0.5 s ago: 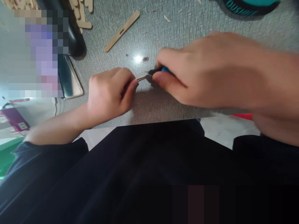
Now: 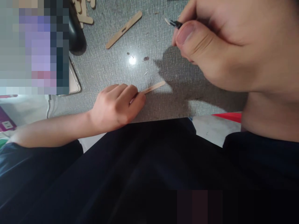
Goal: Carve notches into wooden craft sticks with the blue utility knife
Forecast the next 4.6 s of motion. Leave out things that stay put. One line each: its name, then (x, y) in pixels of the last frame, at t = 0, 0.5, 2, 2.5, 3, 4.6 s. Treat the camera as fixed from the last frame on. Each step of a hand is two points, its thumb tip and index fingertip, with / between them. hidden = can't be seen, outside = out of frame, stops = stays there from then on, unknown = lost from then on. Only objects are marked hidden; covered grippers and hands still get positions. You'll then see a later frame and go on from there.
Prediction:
wooden craft stick: (149, 90) (149, 87) (148, 83) (149, 84) (143, 86) (145, 83)
blue utility knife: (178, 26) (198, 51) (153, 84) (153, 84) (153, 85) hidden
left hand: (131, 94)/(133, 101) (133, 94)/(136, 100) (141, 106)/(140, 109) (141, 108)/(142, 102) (138, 100)/(132, 117) (138, 106)/(138, 113)
right hand: (172, 27)/(170, 48) (187, 53)/(182, 64) (152, 80)/(171, 95) unknown

